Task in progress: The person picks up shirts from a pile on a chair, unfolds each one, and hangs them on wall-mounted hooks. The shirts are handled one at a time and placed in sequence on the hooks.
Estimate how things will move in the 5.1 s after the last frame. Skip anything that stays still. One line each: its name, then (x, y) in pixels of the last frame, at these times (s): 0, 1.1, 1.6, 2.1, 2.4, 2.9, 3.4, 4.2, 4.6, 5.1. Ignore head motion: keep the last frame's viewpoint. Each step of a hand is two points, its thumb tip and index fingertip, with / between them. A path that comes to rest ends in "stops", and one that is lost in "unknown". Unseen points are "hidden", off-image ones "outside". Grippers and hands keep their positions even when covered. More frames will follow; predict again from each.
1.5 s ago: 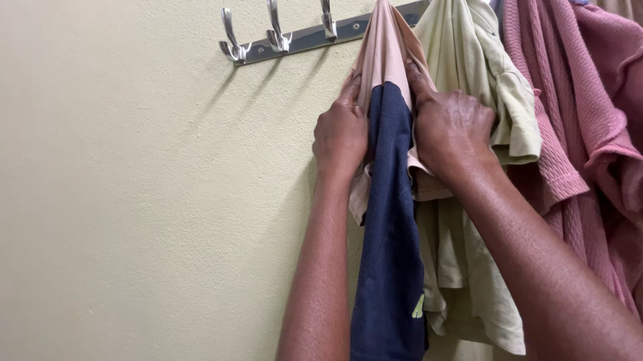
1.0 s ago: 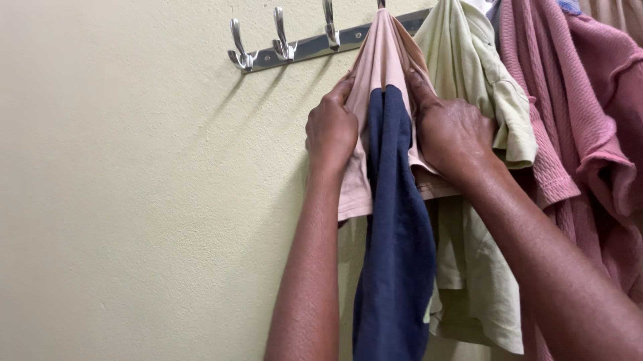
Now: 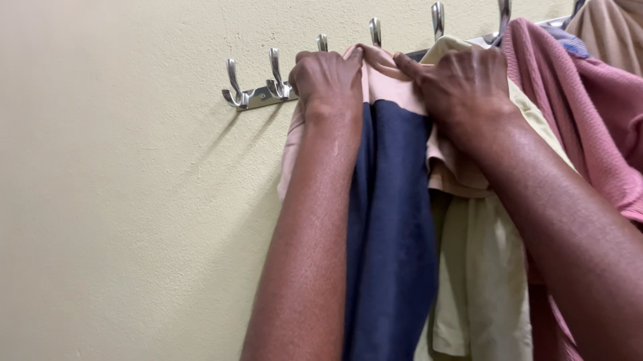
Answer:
navy and peach t-shirt: (392, 196) (391, 206) (418, 219) (390, 240) (320, 346) hidden hidden hidden hidden hidden
left hand: (330, 93)/(347, 46) (328, 142)/(343, 93) (365, 169)/(361, 110) (373, 177)/(368, 163) (349, 230)/(351, 232) (272, 296)/(273, 280) (29, 291)/(16, 306) unknown
right hand: (438, 78)/(404, 57) (452, 121)/(415, 84) (463, 149)/(430, 109) (437, 193)/(433, 192) (411, 227)/(409, 220) (296, 345)/(300, 332) outside unknown

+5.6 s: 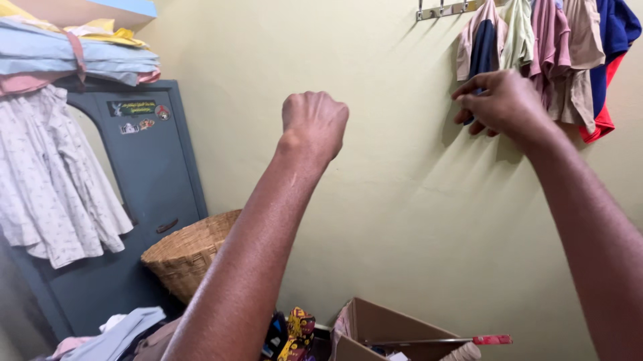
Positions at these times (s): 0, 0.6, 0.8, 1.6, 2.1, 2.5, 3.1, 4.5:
light blue-grey t-shirt: (119, 336) (119, 336) (119, 336) (119, 336) (119, 336) outside outside (98, 349)
left hand: (318, 132)/(317, 135) (270, 157)/(277, 169) (289, 172)/(294, 181) (68, 316)/(75, 303) outside/(1, 342) (109, 358)/(106, 333) (99, 347)/(96, 353) (78, 353)/outside
right hand: (464, 99)/(458, 97) (507, 103)/(506, 92) (526, 108)/(531, 95) (363, 191)/(372, 191) (158, 253)/(169, 247) (95, 312)/(104, 304) (116, 351)/(125, 333) (129, 318)/(143, 308)

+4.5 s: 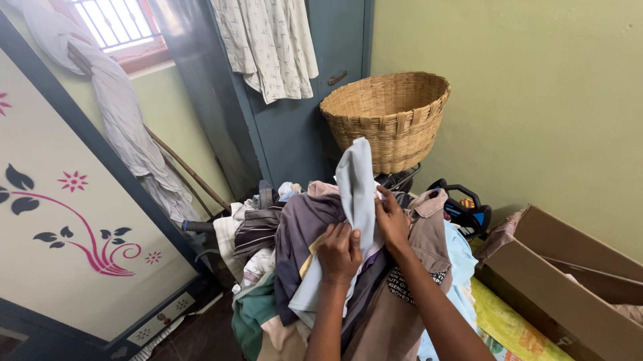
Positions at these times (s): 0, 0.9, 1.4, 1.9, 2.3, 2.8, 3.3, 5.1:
light blue-grey t-shirt: (350, 221) (338, 229) (334, 231) (334, 232) (339, 237) (420, 213) outside outside
left hand: (357, 227)/(351, 236) (303, 225)/(317, 234) (283, 229)/(297, 219) (325, 225)/(298, 211) (307, 239)/(289, 220) (279, 191)/(286, 172) (548, 188)/(489, 96) unknown
right hand: (376, 196)/(380, 187) (380, 209)/(388, 214) (382, 218)/(380, 203) (380, 217)/(367, 202) (387, 204)/(381, 185) (431, 91)/(420, 73) (560, 65)/(505, 36) unknown

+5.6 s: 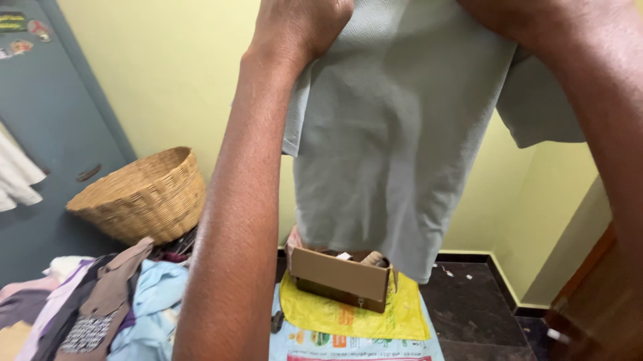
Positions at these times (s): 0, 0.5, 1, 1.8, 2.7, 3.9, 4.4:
light blue-grey t-shirt: (392, 125) (400, 110) (406, 86) (427, 46) (394, 28) outside (387, 2)

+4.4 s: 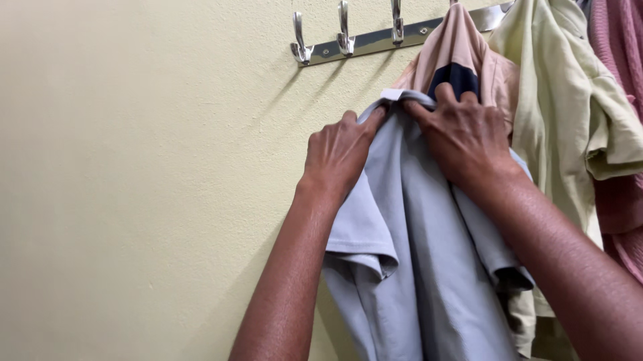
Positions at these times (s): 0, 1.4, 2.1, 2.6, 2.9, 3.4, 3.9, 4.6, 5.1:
light blue-grey t-shirt: (422, 236) (411, 159) (408, 163) (409, 165) (401, 169) (395, 178) (410, 181) (395, 195) (391, 88)
left hand: (347, 135)/(380, 107) (367, 64)/(379, 3) (380, 63)/(367, 27) (374, 77)/(361, 45) (367, 95)/(363, 53) (357, 129)/(355, 90) (374, 135)/(351, 120) (293, 170)/(268, 143) (264, 124)/(229, 77)
right hand: (438, 110)/(406, 96) (438, 62)/(414, 5) (412, 57)/(400, 33) (408, 77)/(404, 50) (399, 89)/(401, 60) (402, 120)/(408, 84) (405, 140)/(423, 109) (485, 158)/(497, 108) outside

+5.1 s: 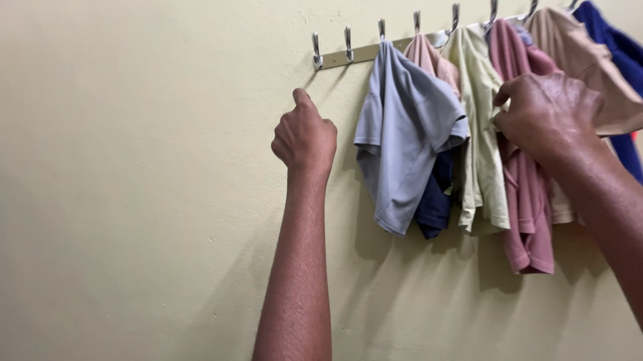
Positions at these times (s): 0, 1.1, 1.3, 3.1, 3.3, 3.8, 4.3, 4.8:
left hand: (318, 127)/(297, 102) (580, 52)/outside outside unknown

